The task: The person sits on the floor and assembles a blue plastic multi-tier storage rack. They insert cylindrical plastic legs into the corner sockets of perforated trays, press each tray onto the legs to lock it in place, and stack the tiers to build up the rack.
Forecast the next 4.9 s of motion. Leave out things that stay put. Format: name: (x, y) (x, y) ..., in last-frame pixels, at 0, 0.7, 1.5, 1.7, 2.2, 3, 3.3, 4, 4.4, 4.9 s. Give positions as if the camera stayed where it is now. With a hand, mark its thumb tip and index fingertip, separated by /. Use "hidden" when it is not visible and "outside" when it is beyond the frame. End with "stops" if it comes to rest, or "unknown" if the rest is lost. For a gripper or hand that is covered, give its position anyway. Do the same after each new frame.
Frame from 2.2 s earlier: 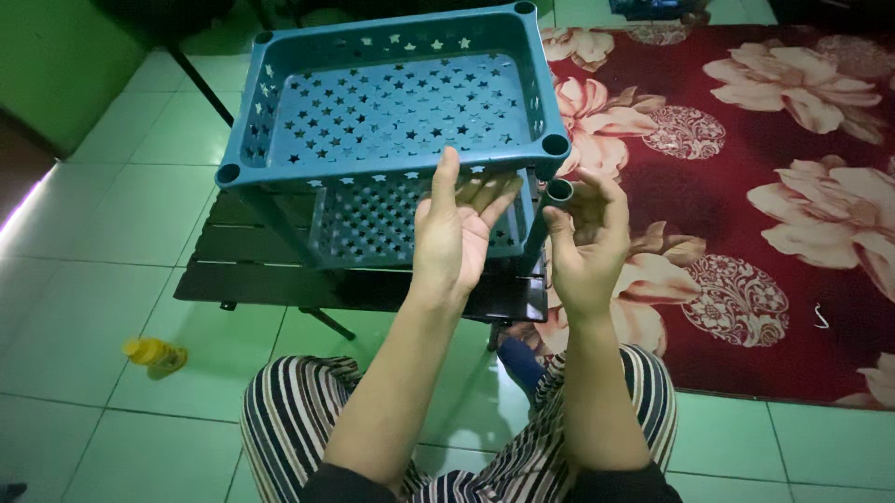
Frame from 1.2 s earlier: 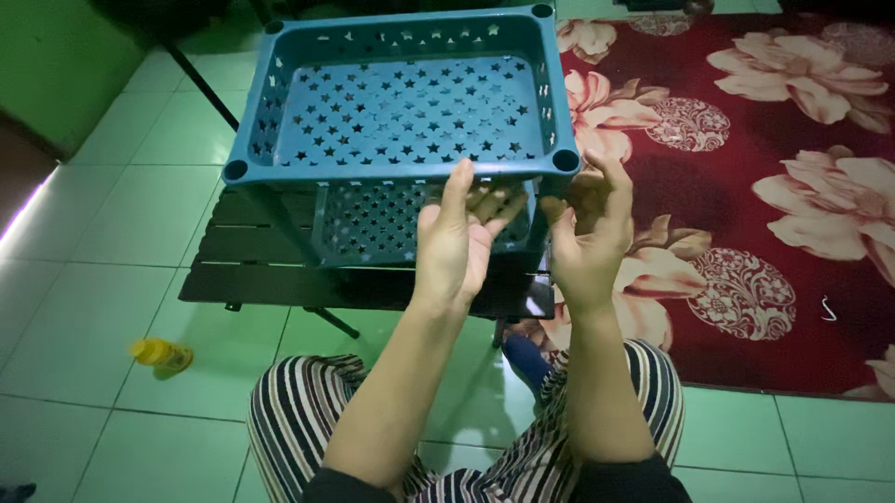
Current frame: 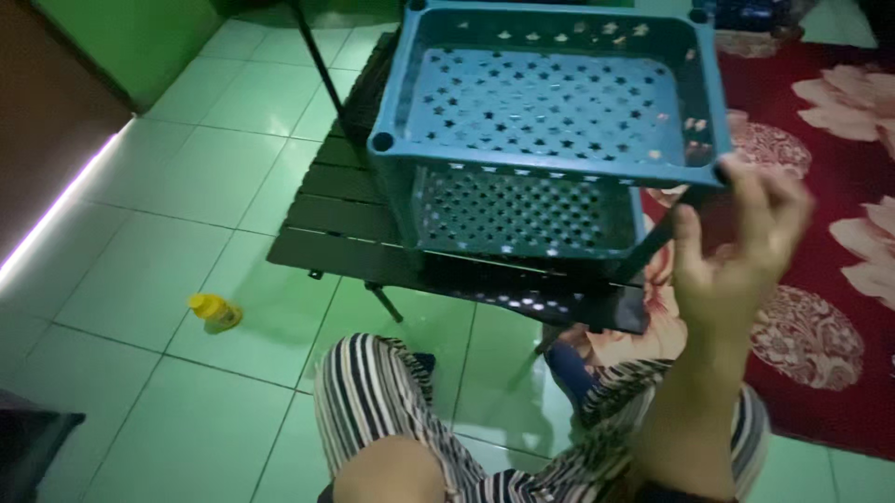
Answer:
blue two-tier plastic rack: (543, 140) (521, 127) (513, 133) (515, 130) (534, 140) (536, 152) (539, 149) (559, 174) (564, 169) (537, 173)
left hand: (523, 286)/(509, 257) (408, 169)/(385, 139) (410, 177)/(402, 156) (410, 178)/(398, 155) (403, 199)/(376, 160) (412, 234)/(401, 213) (418, 235)/(401, 208) (458, 294)/(447, 271) (391, 275)/(404, 248) (415, 215)/(441, 211)
right hand: (680, 208)/(724, 172) (359, 135)/(358, 117) (365, 154)/(368, 140) (371, 159)/(369, 139) (503, 187)/(506, 141) (693, 194)/(716, 168) (681, 205)/(751, 149) (451, 305)/(478, 268) (496, 301)/(502, 265) (560, 360)/(545, 325)

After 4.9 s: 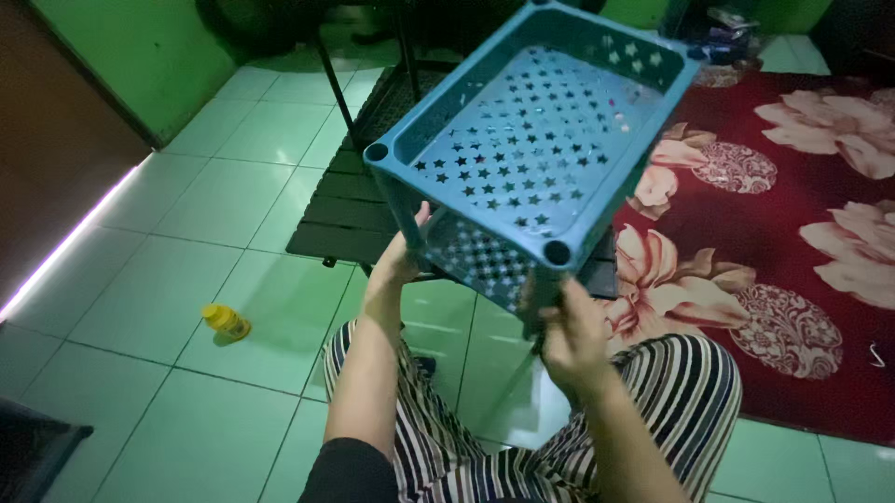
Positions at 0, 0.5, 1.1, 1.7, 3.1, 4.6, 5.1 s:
blue two-tier plastic rack: (529, 161) (515, 153) (495, 145) (507, 143) (521, 137) stops
left hand: (423, 206)/(446, 205) (450, 231)/(457, 221) (496, 242)/(466, 244) (512, 249)/(498, 244) (492, 187)/(437, 171) (413, 174)/(395, 148) (414, 176)/(396, 149)
right hand: (552, 310)/(538, 277) (654, 224)/(637, 205) (622, 247)/(611, 212) (603, 218)/(612, 205) (632, 174)/(703, 117) (420, 132)/(391, 111) (422, 132)/(393, 114)

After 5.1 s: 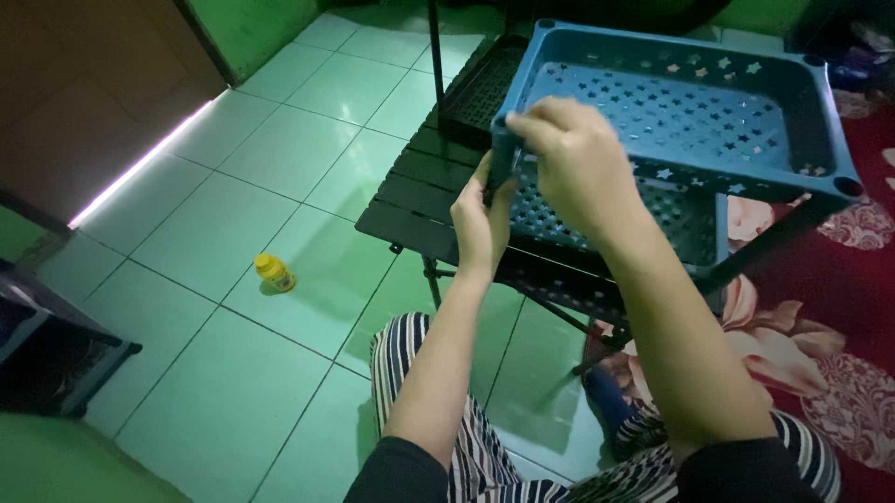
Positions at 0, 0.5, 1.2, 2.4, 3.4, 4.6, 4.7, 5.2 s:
blue two-tier plastic rack: (650, 156) (652, 144) (649, 132) (641, 153) (632, 153) (643, 140) (644, 138) (648, 165)
left hand: (509, 179)/(494, 147) (519, 166)/(475, 119) (525, 153)/(503, 129) (781, 247)/(832, 195) (748, 258)/(756, 183) (518, 145)/(496, 114) (514, 141)/(495, 117) (518, 164)/(504, 129)
right hand: (541, 137)/(515, 113) (532, 155)/(516, 115) (525, 154)/(515, 117) (821, 212)/(761, 199) (852, 202)/(764, 195) (752, 203)/(815, 187) (757, 201)/(815, 188) (783, 216)/(824, 199)

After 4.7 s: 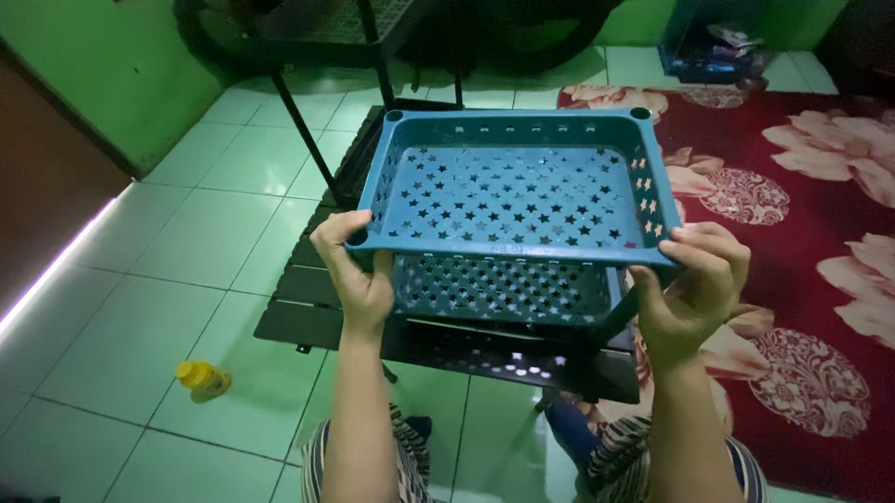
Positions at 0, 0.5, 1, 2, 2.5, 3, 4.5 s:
blue two-tier plastic rack: (510, 217) (520, 241) (515, 219) (518, 234) (511, 224) (515, 222) (515, 216)
left hand: (389, 236)/(363, 218) (400, 256)/(375, 228) (406, 320)/(384, 297) (377, 292)/(313, 246) (383, 250)/(358, 224) (384, 252)/(355, 222) (382, 130)/(401, 141)
right hand: (623, 265)/(667, 248) (646, 279)/(676, 259) (607, 321)/(627, 285) (671, 302)/(725, 264) (653, 263)/(673, 240) (657, 264)/(670, 247) (644, 109)/(628, 130)

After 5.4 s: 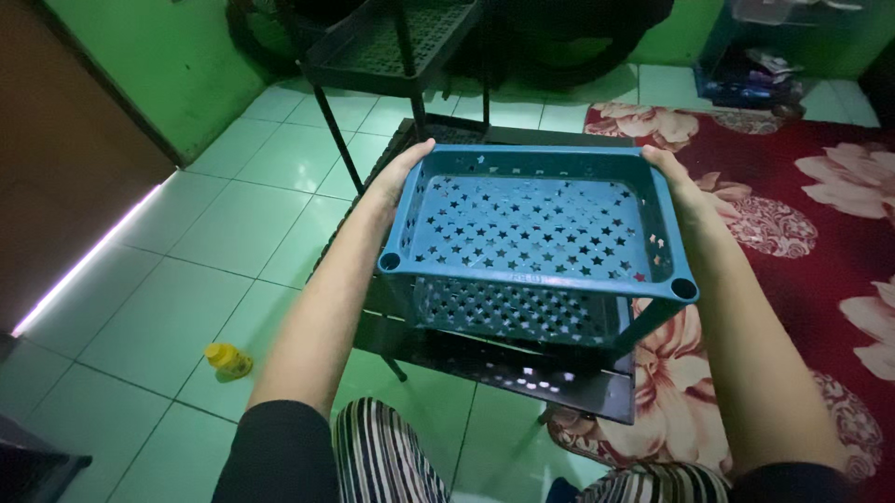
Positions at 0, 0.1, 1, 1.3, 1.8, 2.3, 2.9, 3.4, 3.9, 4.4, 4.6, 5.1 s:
blue two-tier plastic rack: (529, 245) (529, 244) (535, 251) (541, 244) (540, 252) (553, 277) (546, 293) (510, 278) (526, 236) stops
left hand: (430, 138)/(444, 161) (431, 137)/(444, 159) (435, 143)/(447, 164) (385, 160)/(424, 168) (406, 326)/(408, 302) (398, 336)/(379, 294) (436, 432)/(451, 399) (587, 437)/(565, 416) (653, 369)/(628, 336) (642, 358)/(645, 308) (668, 353)/(690, 304) (651, 347)/(681, 305)
right hand: (650, 150)/(630, 166) (649, 149)/(629, 165) (655, 153)/(642, 166) (702, 149)/(662, 168) (685, 346)/(664, 324) (699, 247)/(693, 245) (671, 223)/(660, 208) (759, 276)/(720, 258) (694, 307)/(654, 325) (711, 304)/(651, 284) (692, 297)/(642, 284) (694, 308)/(636, 295)

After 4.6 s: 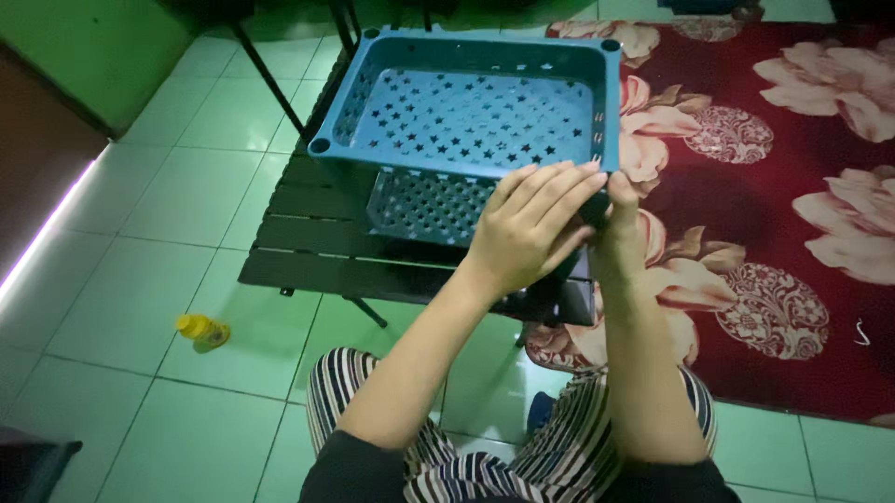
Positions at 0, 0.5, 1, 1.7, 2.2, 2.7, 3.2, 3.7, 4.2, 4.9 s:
blue two-tier plastic rack: (464, 142) (467, 138) (463, 135) (462, 138) (463, 151) (470, 131) (506, 183) (488, 208) (513, 186) (508, 233)
left hand: (589, 227)/(601, 172) (576, 224)/(594, 175) (568, 232)/(600, 174) (580, 232)/(614, 177) (587, 238)/(617, 186) (544, 184)/(542, 114) (368, 128)/(363, 140) (406, 225)/(359, 211) (444, 214)/(394, 195) (416, 250)/(399, 260)
right hand: (622, 182)/(579, 178) (625, 192)/(573, 189) (555, 203)/(570, 197) (568, 202)/(572, 195) (575, 192)/(578, 185) (566, 181)/(573, 171) (566, 248)/(572, 236) (577, 245)/(578, 214) (610, 214)/(601, 184) (625, 119)/(617, 134)

